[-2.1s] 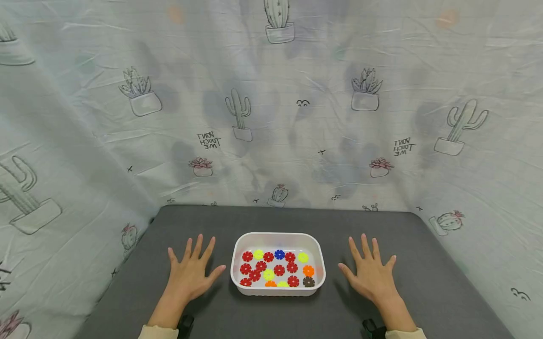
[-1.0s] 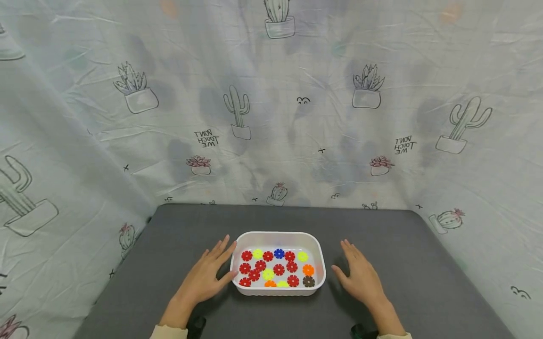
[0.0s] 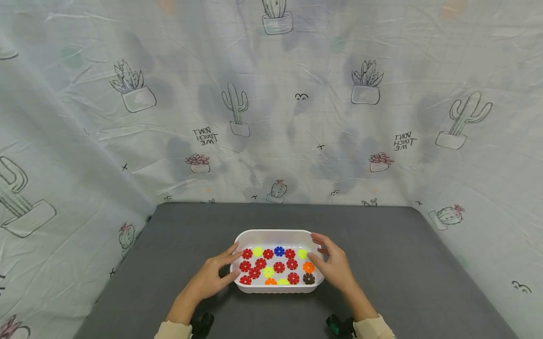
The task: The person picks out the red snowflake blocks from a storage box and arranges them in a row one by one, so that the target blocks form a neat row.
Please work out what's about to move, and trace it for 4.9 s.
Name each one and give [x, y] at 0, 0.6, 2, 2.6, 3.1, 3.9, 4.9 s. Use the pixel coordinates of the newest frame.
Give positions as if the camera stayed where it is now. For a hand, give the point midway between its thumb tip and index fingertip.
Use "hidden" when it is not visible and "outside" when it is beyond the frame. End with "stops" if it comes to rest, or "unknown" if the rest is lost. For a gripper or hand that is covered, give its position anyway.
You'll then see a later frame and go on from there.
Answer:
right hand: [307, 247] [293, 240] [285, 249] [287, 253] stops

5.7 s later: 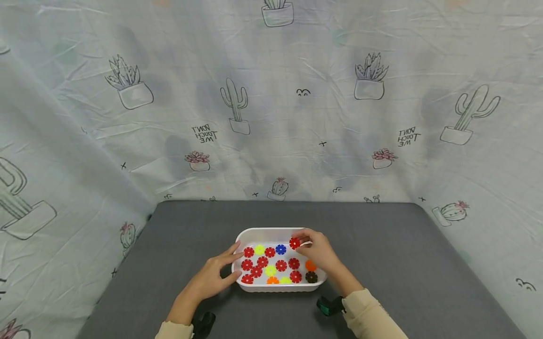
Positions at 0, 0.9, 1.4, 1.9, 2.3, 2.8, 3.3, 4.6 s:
red snowflake block: [294, 243] [327, 235] [338, 234] [339, 235] [339, 236] stops
right hand: [291, 245] [325, 237] [338, 236] [339, 235] [338, 237] [336, 237] [336, 235] [306, 237]

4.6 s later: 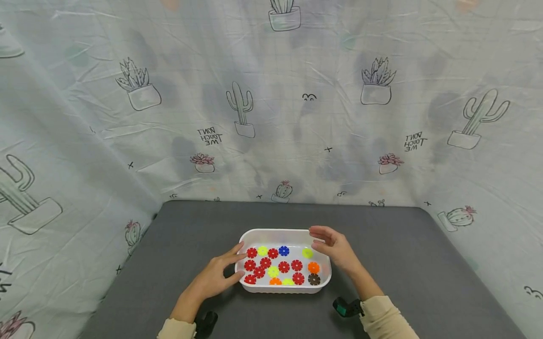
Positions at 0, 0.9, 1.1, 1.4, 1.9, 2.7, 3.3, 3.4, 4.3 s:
right hand: [309, 239] [291, 247] [289, 250] [289, 257] [290, 263] [292, 268] [290, 270] [290, 270] [289, 262]

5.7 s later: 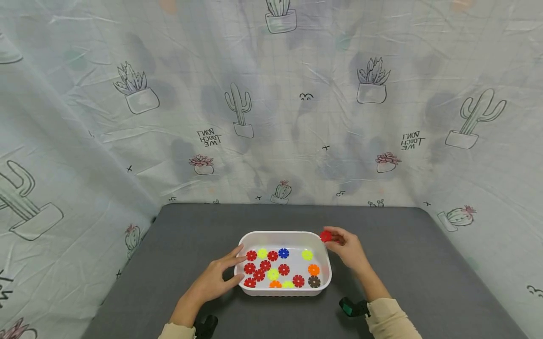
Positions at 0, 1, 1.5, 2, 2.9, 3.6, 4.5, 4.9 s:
red snowflake block: [327, 236] [353, 239] [351, 239] [347, 240] hidden [348, 241] stops
right hand: [323, 237] [352, 241] [350, 240] [348, 239] [319, 238] [290, 258] [293, 283] [293, 284]

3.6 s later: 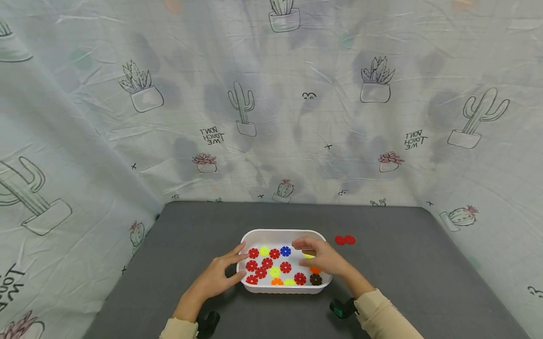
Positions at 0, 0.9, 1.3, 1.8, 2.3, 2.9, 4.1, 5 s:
red snowflake block: [300, 279] [300, 279] [300, 279] [300, 279] [301, 278] [298, 277] [315, 255] [352, 240]
right hand: [293, 256] [295, 281] [295, 282] [295, 283] [295, 285] [294, 286] [311, 258] [351, 242]

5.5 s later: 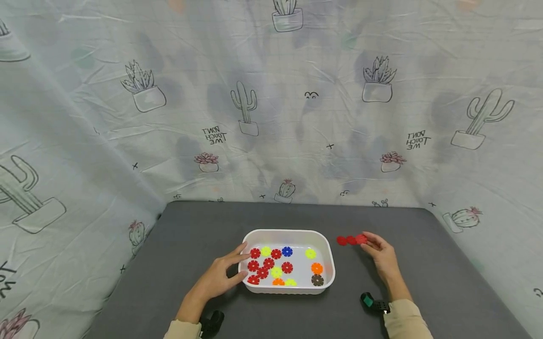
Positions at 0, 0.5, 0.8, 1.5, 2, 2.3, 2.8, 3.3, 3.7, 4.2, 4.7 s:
right hand: [362, 241] [365, 239] [364, 238] [365, 239] [365, 237] [361, 237] [343, 234] [310, 237] [286, 242] [281, 256] [282, 267]

